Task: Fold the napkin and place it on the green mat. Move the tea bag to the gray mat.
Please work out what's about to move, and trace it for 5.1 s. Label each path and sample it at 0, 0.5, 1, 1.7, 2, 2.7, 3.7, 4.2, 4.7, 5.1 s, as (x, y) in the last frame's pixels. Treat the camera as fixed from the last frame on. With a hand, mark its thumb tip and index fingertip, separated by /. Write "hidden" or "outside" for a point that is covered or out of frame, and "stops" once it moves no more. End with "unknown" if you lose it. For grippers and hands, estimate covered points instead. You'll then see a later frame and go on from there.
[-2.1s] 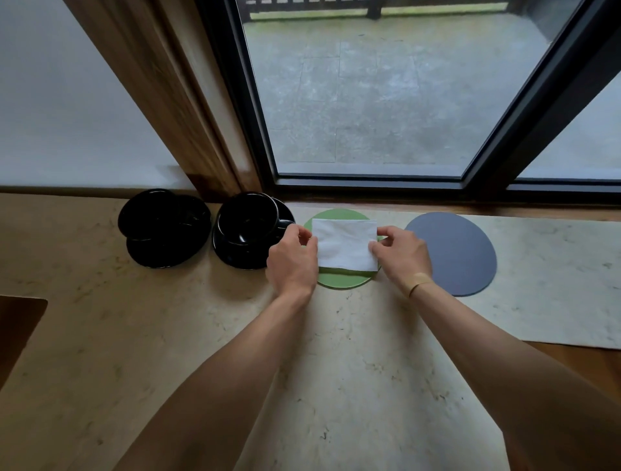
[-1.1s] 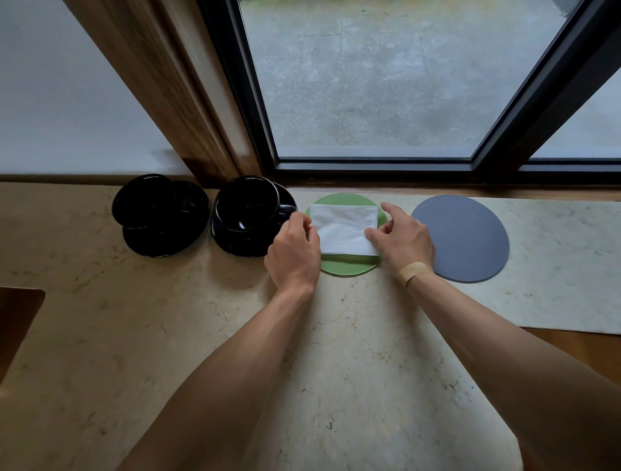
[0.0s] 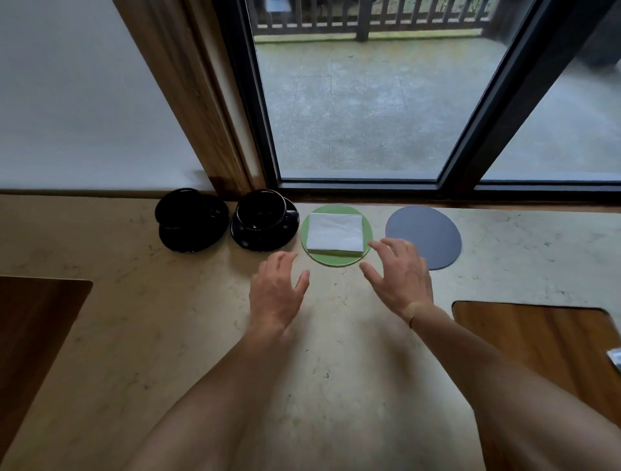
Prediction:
left hand: (305, 272)/(293, 256) (338, 447)/(326, 407) outside outside outside outside outside outside outside outside
right hand: (363, 261)/(372, 242) (434, 456)/(442, 414) outside outside outside outside outside outside outside outside

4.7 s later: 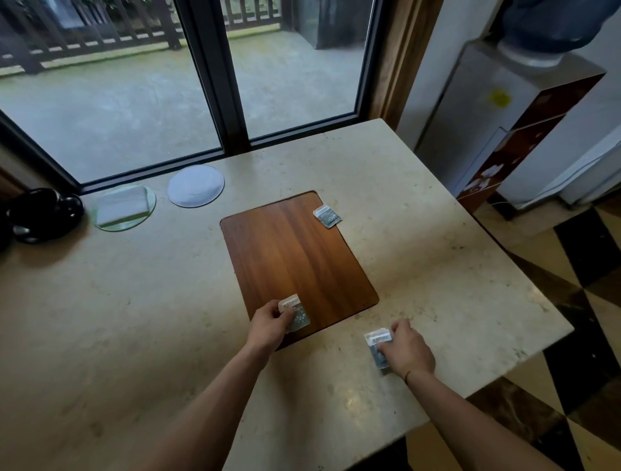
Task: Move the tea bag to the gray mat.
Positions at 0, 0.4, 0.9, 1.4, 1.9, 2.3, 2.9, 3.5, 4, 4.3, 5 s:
tea bag packet: (294, 313) (310, 262) (327, 216) (328, 215) (329, 218) (332, 212) (251, 242) (157, 258) (167, 218) (174, 193) (183, 187)
tea bag packet: (379, 348) (381, 334) (392, 279) (389, 278) (389, 279) (390, 278) (320, 245) (216, 247) (216, 208) (210, 184) (212, 181)
tea bag packet: (380, 353) (383, 336) hidden hidden hidden hidden hidden hidden hidden hidden hidden
left hand: (292, 304)/(292, 301) (309, 256)/(307, 255) (327, 217)/(319, 217) (329, 211)/(315, 210) (329, 216)/(312, 214) (335, 212)/(325, 207) (255, 241)/(248, 238) (158, 258)/(160, 251) (165, 217)/(165, 213) (175, 195)/(172, 191) (180, 184)/(172, 179)
right hand: (381, 340)/(391, 330) (379, 323)/(384, 318) (389, 273)/(393, 268) (386, 274)/(389, 269) (386, 274)/(389, 269) (387, 274)/(389, 268) (317, 240)/(322, 237) (213, 244)/(218, 242) (216, 204)/(219, 200) (213, 183)/(214, 176) (214, 174)/(219, 163)

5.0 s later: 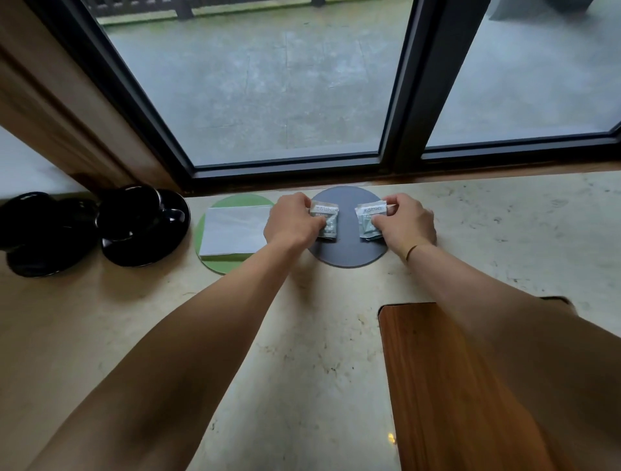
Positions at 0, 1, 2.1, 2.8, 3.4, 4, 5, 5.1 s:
tea bag packet: (325, 220) (323, 221) (324, 221) (323, 220) (372, 220) stops
left hand: (323, 216)/(312, 204) (319, 237)/(332, 199) (322, 237)/(323, 198) (319, 236)/(322, 197) (364, 235)/(363, 186) (383, 236)/(366, 202) (377, 234)/(365, 200) (377, 235)/(367, 200)
right hand: (379, 212)/(389, 194) (340, 236)/(338, 206) (341, 236)/(339, 207) (347, 244)/(342, 221) (413, 228)/(404, 211) (407, 240)/(396, 227) (402, 237)/(396, 214) (401, 238)/(395, 212)

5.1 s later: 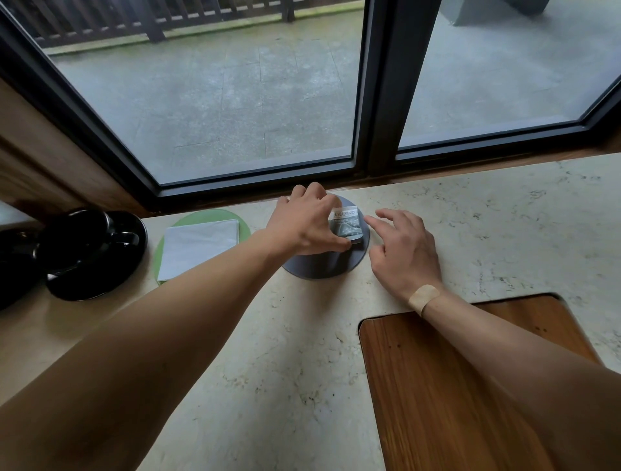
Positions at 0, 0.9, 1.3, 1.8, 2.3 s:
left hand: (352, 242)/(339, 206) (355, 217)/(348, 198) (348, 229)/(342, 206) (346, 236)/(343, 207) (347, 234)/(345, 201)
right hand: (377, 243)/(370, 216) (359, 223)/(358, 213) (356, 221)/(353, 200) (352, 231)/(353, 204) (354, 226)/(360, 197)

